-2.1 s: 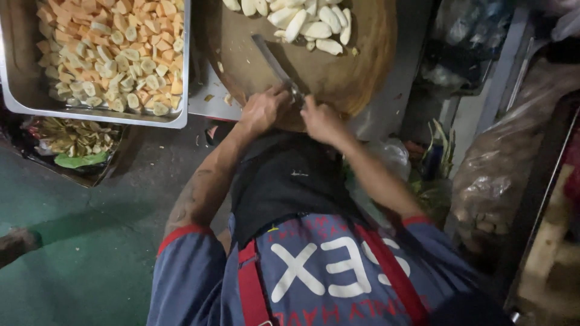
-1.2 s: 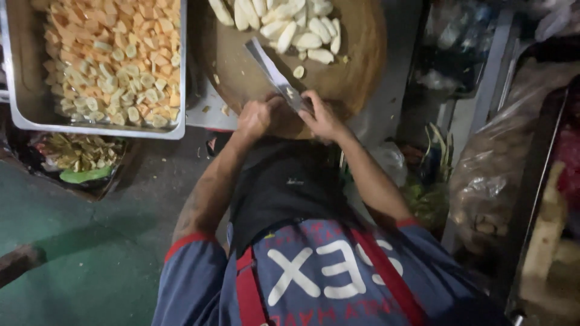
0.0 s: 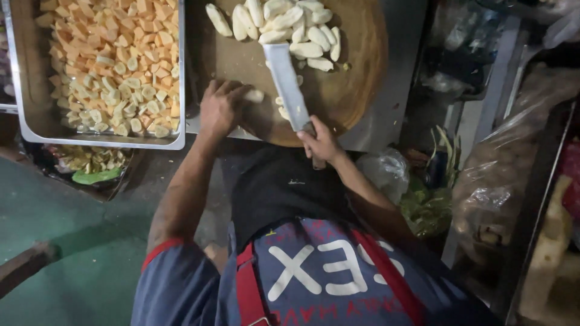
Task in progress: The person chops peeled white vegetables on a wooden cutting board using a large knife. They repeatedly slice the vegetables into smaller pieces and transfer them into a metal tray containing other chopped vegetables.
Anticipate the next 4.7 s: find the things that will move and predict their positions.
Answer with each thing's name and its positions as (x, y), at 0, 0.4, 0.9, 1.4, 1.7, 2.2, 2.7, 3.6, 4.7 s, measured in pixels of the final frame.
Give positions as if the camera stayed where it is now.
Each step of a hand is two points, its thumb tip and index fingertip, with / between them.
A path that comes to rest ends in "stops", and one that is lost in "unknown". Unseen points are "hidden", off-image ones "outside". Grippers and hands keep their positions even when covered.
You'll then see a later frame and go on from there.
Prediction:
large cleaver knife: (290, 95) (285, 89) (275, 100) (282, 86) (282, 101) (270, 99) (273, 99) (288, 79) (330, 127)
peeled white vegetable: (250, 95) (275, 114) (284, 118) (282, 115) (279, 118) hidden hidden hidden hidden
bunch of white vegetable slices: (282, 108) (282, 108) (282, 108) (282, 108) (282, 108) (282, 108) (282, 108) (295, 98) (306, 106)
left hand: (245, 100)/(250, 89) (265, 116)/(268, 110) (276, 115)/(276, 115) (281, 120)/(279, 113) (278, 124)/(275, 119) (276, 125)/(275, 123) (272, 124)/(270, 125) (279, 111)/(279, 100) (308, 126)/(307, 87)
right hand: (299, 133)/(305, 116) (297, 127)/(303, 115) (298, 135)/(303, 125) (303, 125)/(309, 115) (301, 137)/(308, 127) (287, 137)/(295, 123) (288, 137)/(295, 122) (317, 123)/(307, 99) (336, 158)/(339, 150)

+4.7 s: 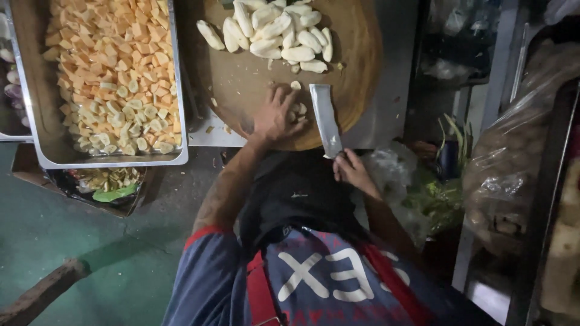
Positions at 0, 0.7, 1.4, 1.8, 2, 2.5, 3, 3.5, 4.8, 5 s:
large cleaver knife: (328, 127) (326, 124) (288, 132) (215, 139) (226, 119) (293, 120) (296, 116) (299, 110) (291, 111) (281, 105)
peeled white vegetable: (210, 34) (210, 34) (210, 34) (210, 34) (210, 34) (210, 34) (244, 82) (273, 122) (282, 118) (280, 117)
bunch of white vegetable slices: (297, 110) (304, 108) (217, 111) (155, 112) (120, 113) hidden hidden hidden hidden hidden
left hand: (304, 128)/(299, 90) (315, 117)/(304, 85) (286, 107)/(284, 99) (157, 97)/(158, 93) (84, 102)/(96, 99) (98, 78)/(96, 85) (219, 47)/(219, 32) (277, 116)/(266, 94) (277, 116)/(279, 112) (276, 117)/(276, 113)
right hand: (337, 158)/(340, 149) (332, 155)/(340, 147) (295, 154)/(299, 144) (240, 161)/(239, 145) (259, 153)/(258, 139) (312, 149)/(316, 135) (315, 141)/(320, 127) (318, 140)/(322, 127) (313, 144)/(317, 132) (303, 142)/(307, 129)

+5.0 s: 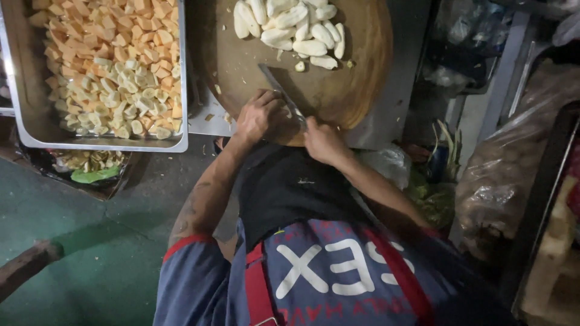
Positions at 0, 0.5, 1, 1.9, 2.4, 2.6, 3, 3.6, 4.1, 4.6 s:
large cleaver knife: (287, 100) (298, 90) (286, 96) (280, 93) (274, 95) (284, 86) (299, 86) (301, 92) (278, 93) (265, 91)
peeled white vegetable: (240, 22) (240, 22) (240, 22) (240, 22) (240, 22) (240, 22) (249, 48) (261, 81) (270, 107) (270, 108)
left hand: (283, 112)/(283, 107) (280, 109)/(284, 106) (274, 114)/(281, 110) (281, 117)/(281, 113) (274, 113)/(272, 117) (274, 111)/(289, 104) (250, 36)/outside (257, 87)/(247, 65) (261, 110)/(270, 104) (264, 111)/(264, 108)
right hand: (307, 139)/(311, 126) (318, 133)/(323, 121) (303, 132)/(309, 122) (296, 135)/(303, 126) (287, 133)/(293, 126) (300, 126)/(303, 112) (312, 126)/(316, 102) (315, 126)/(323, 121) (299, 128)/(303, 119) (287, 129)/(294, 120)

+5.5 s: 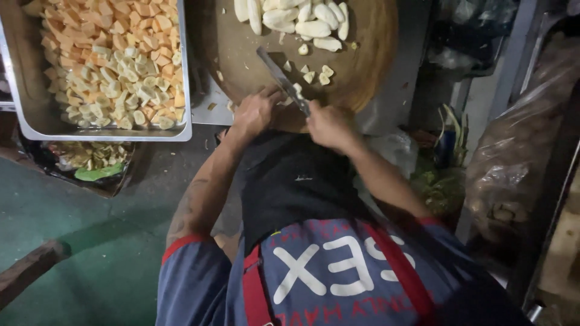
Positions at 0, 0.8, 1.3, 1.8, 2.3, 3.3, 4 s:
large cleaver knife: (286, 85) (277, 83) (315, 88) (372, 114) (344, 113) (238, 106) (317, 105)
peeled white vegetable: (241, 8) (241, 8) (241, 8) (241, 8) (241, 8) (241, 8) outside
bunch of white vegetable slices: (316, 76) (316, 76) (319, 82) (319, 78) (331, 89) (131, 60) hidden
left hand: (279, 104)/(285, 99) (279, 106)/(275, 110) (301, 110)/(299, 96) (317, 122)/(300, 64) (345, 110)/(335, 64) (115, 58)/(118, 44) (261, 23)/(263, 9)
right hand: (308, 120)/(314, 106) (299, 124)/(304, 110) (348, 117)/(338, 102) (390, 144)/(388, 124) (346, 147)/(346, 139) (272, 141)/(276, 134) (328, 137)/(330, 130)

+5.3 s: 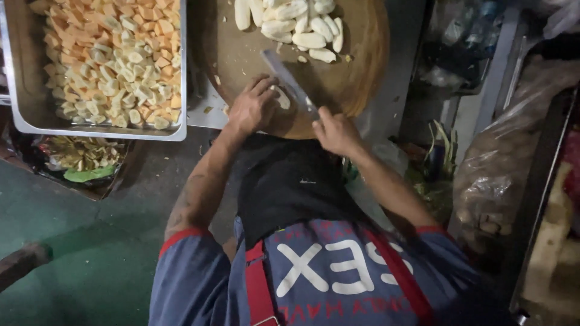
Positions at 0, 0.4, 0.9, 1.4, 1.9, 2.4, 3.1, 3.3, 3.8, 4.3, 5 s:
large cleaver knife: (294, 88) (298, 91) (285, 87) (287, 84) (282, 86) (323, 67) (322, 67) (317, 72) (319, 81) (303, 80) (357, 140)
peeled white vegetable: (281, 97) (292, 103) (295, 102) hidden hidden hidden hidden hidden hidden hidden hidden
bunch of white vegetable slices: hidden hidden hidden hidden hidden (295, 100) (295, 100) (295, 100) (295, 100) (296, 94) (301, 89)
left hand: (278, 103)/(279, 96) (283, 110)/(290, 105) (287, 109)/(290, 107) (291, 107)/(290, 103) (286, 110)/(288, 105) (296, 70)/(305, 61) (210, 86)/(208, 80) (219, 98)/(213, 96) (49, 135)/(41, 139) (333, 127)/(331, 87) (286, 72)/(285, 59)
right hand: (315, 125)/(322, 120) (318, 122)/(324, 115) (304, 123)/(311, 115) (306, 122)/(313, 115) (298, 128)/(307, 118) (329, 111)/(330, 113) (324, 113)/(334, 86) (321, 114)/(329, 88) (321, 121)/(324, 117) (345, 122)/(335, 110) (368, 155)/(367, 134)

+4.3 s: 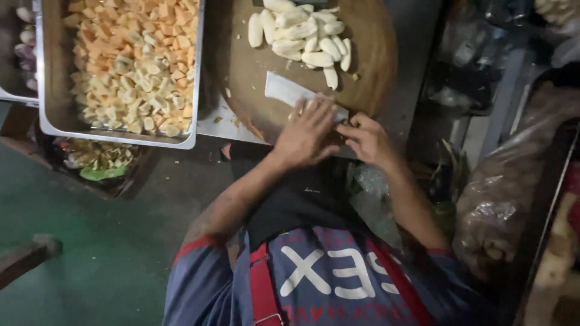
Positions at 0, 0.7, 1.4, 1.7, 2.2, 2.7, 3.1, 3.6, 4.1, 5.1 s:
large cleaver knife: (306, 98) (358, 157) (309, 122) (311, 123) (289, 112) (277, 105) (294, 99) (293, 95) (287, 98) (284, 100)
peeled white vegetable: (256, 30) (256, 30) (266, 70) (271, 87) (278, 115) (277, 119) (286, 115) (287, 114) (284, 113) hidden
left hand: (334, 145)/(333, 107) (291, 89)/(290, 77) (257, 60)/(258, 47) (271, 101)/(273, 92) (277, 119)/(277, 113) (276, 119)/(275, 116) (284, 126)/(281, 116) (281, 121)/(282, 117) (283, 123)/(281, 114) (278, 115)/(272, 116)
right hand: (345, 140)/(336, 128) (369, 172)/(369, 152) (329, 150)/(329, 137) (321, 149)/(325, 139) (310, 144)/(316, 135) (299, 135)/(306, 130) (311, 133)/(319, 127) (309, 129)/(316, 120) (301, 134)/(310, 127) (299, 133)/(307, 120)

